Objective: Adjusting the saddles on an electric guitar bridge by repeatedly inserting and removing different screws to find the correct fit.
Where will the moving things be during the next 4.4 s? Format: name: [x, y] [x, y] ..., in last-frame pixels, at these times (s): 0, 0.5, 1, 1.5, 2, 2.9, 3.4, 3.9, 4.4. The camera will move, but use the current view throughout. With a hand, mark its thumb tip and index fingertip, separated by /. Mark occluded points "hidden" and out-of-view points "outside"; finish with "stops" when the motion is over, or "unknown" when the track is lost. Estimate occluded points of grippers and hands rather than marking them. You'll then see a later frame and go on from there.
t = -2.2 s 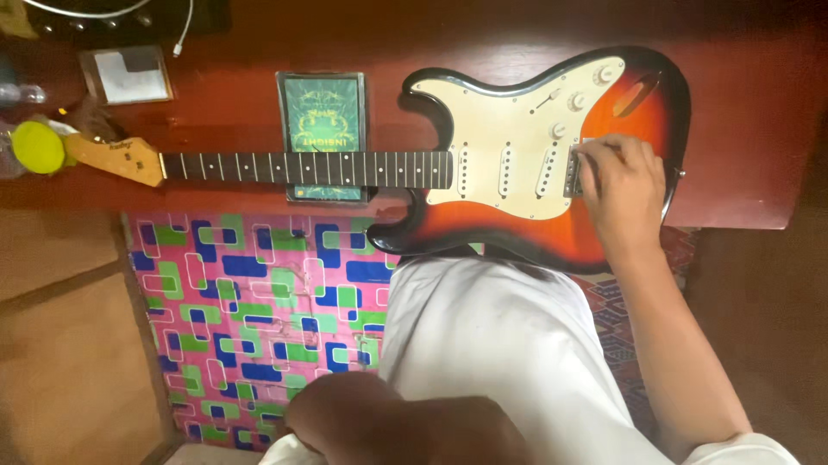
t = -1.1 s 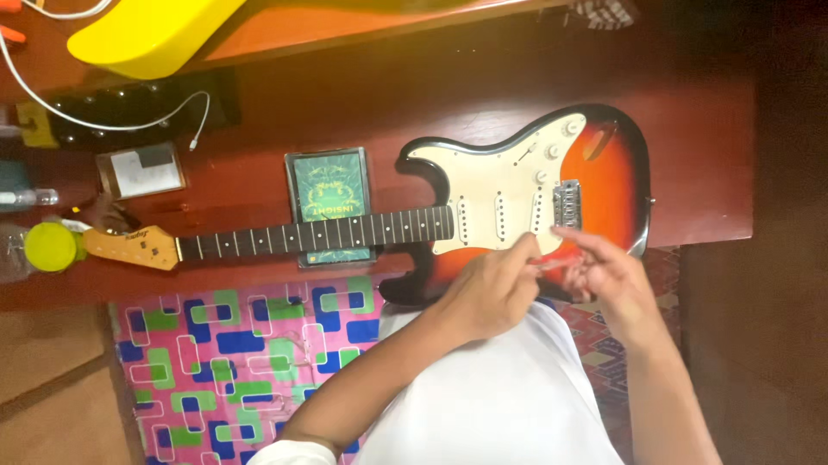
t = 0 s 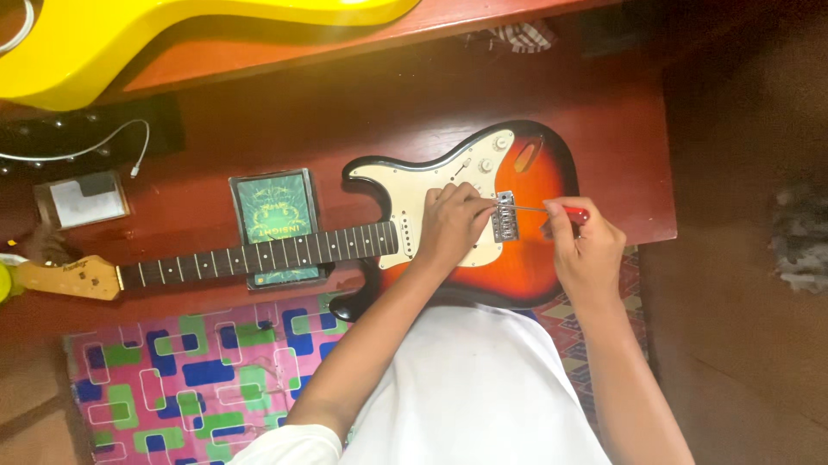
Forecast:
red-handled screwdriver: [563, 212] [563, 214] [563, 214] [563, 212] [562, 214] [536, 200] [530, 195] [543, 193] [544, 193]
left hand: [493, 211]/[493, 206] [491, 211]/[492, 208] [492, 213]/[493, 209] [492, 212]/[492, 208] [491, 213]/[492, 208] [549, 213]/[550, 192] [541, 207]/[540, 186] [554, 210]/[555, 184] [554, 211]/[561, 184]
right hand: [553, 203]/[548, 206] [550, 205]/[548, 208] [551, 204]/[549, 209] [550, 204]/[547, 209] [551, 203]/[547, 210] [543, 205]/[552, 215] [533, 206]/[535, 197] [534, 198]/[545, 199] [529, 198]/[545, 196]

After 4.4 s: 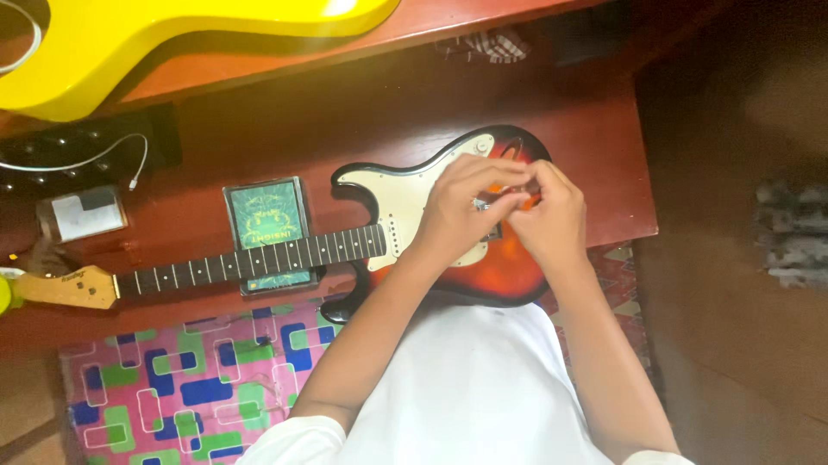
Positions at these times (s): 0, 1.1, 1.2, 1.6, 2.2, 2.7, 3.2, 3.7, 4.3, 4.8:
red-handled screwdriver: [516, 189] [508, 182] [516, 186] [506, 181] [507, 191] [505, 187] [509, 175] [511, 188] [508, 188] [500, 194]
left hand: [525, 204]/[529, 177] [515, 192]/[522, 173] [515, 193]/[521, 166] [510, 192]/[517, 164] [521, 202]/[523, 184] [512, 196]/[517, 165] [511, 185]/[520, 160] [511, 192]/[520, 167] [510, 195]/[517, 170] [500, 214]/[507, 190]
right hand: [505, 195]/[519, 192] [508, 195]/[510, 185] [503, 192]/[512, 191] [503, 197]/[504, 189] [499, 194]/[518, 197] [497, 193]/[511, 188] [506, 202]/[505, 179] [503, 203]/[505, 198] [508, 199]/[518, 194] [532, 204]/[527, 197]

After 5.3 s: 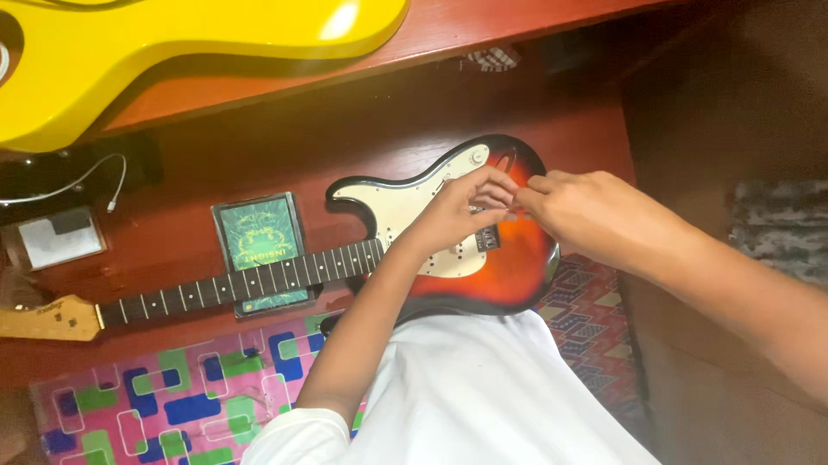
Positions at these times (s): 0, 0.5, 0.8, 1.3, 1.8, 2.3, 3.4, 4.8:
red-handled screwdriver: [510, 205] [503, 203] [503, 203] [502, 204] [503, 219] [491, 209] [465, 209] [186, 311]
left hand: [503, 215]/[517, 195] [508, 213]/[520, 200] [504, 215]/[513, 196] [506, 213]/[514, 199] [501, 224]/[511, 218] [497, 221]/[508, 216] [474, 224]/[482, 203] [195, 320]/[202, 315]
right hand: [547, 222]/[539, 214] [524, 216]/[536, 201] [513, 200]/[535, 199] [519, 204]/[535, 203] [529, 225]/[548, 220] [519, 211]/[520, 202] [493, 225]/[512, 226] [246, 258]/[258, 245]

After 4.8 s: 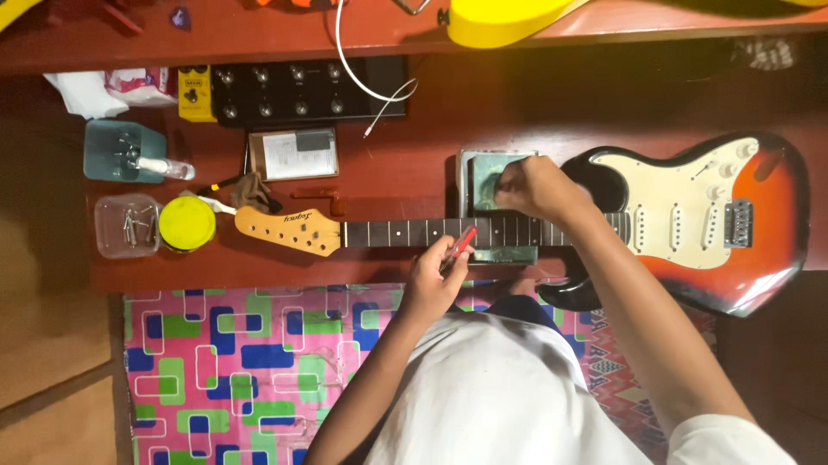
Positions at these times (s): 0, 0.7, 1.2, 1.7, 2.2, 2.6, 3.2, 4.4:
red-handled screwdriver: [459, 245] [686, 241] [751, 255] [679, 257] [707, 248] outside outside outside
small silver screw: hidden [703, 256] [798, 268] [752, 242] [738, 237] [740, 238] [742, 239] [747, 238]
left hand: [467, 256]/[475, 253] [716, 252]/[717, 242] [799, 271]/[788, 258] [706, 268]/[699, 259] [711, 257]/[717, 254] [814, 265]/[815, 253] [732, 243]/[743, 236] [737, 242]/[745, 237]
right hand: [501, 208]/[506, 198] [687, 266]/[695, 259] [806, 276]/[813, 268] [759, 241]/[756, 238] [745, 245]/[745, 240] outside/[817, 258] outside outside

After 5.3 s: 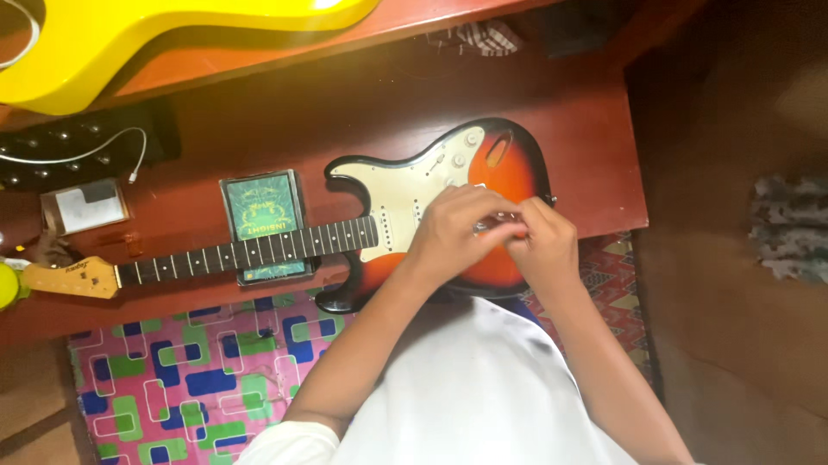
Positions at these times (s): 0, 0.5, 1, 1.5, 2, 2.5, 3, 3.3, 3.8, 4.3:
red-handled screwdriver: [510, 220] [491, 204] [487, 204] [494, 204] [495, 203] [493, 203] [496, 206] [495, 199] [499, 205] [492, 203]
left hand: [519, 229]/[521, 208] [498, 219]/[495, 196] [492, 214]/[491, 196] [498, 213]/[506, 194] [495, 214]/[502, 189] [503, 215]/[504, 189] [503, 214]/[501, 200] [500, 212]/[495, 189] [499, 215]/[495, 190] [492, 212]/[492, 193]
right hand: [507, 214]/[515, 226] [497, 215]/[497, 208] [495, 216]/[495, 205] [492, 215]/[491, 203] [496, 212]/[499, 199] [491, 208]/[501, 200] [494, 213]/[492, 195] [489, 206]/[495, 198] [491, 212]/[497, 192] [487, 212]/[492, 196]

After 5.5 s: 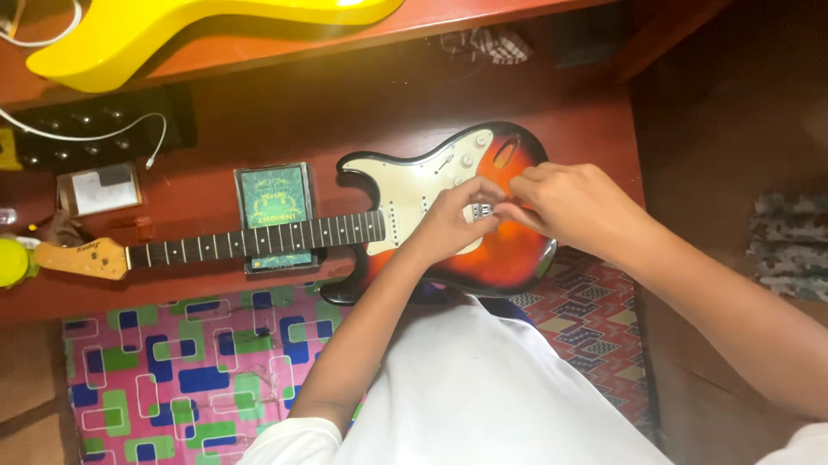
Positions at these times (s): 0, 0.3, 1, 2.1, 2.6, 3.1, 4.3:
red-handled screwdriver: [502, 205] [504, 203] [500, 208] [496, 204] [490, 204] [484, 206] [491, 209]
left hand: [503, 223]/[511, 187] [505, 216]/[507, 203] [500, 224]/[511, 209] [498, 221]/[500, 203] [492, 222]/[503, 210] [489, 224]/[495, 202] [499, 219]/[510, 209]
right hand: [517, 213]/[526, 206] [520, 216]/[528, 207] [501, 211]/[526, 208] [496, 218]/[525, 212] [497, 214]/[515, 207] [495, 215]/[517, 213] [511, 211]/[513, 207]

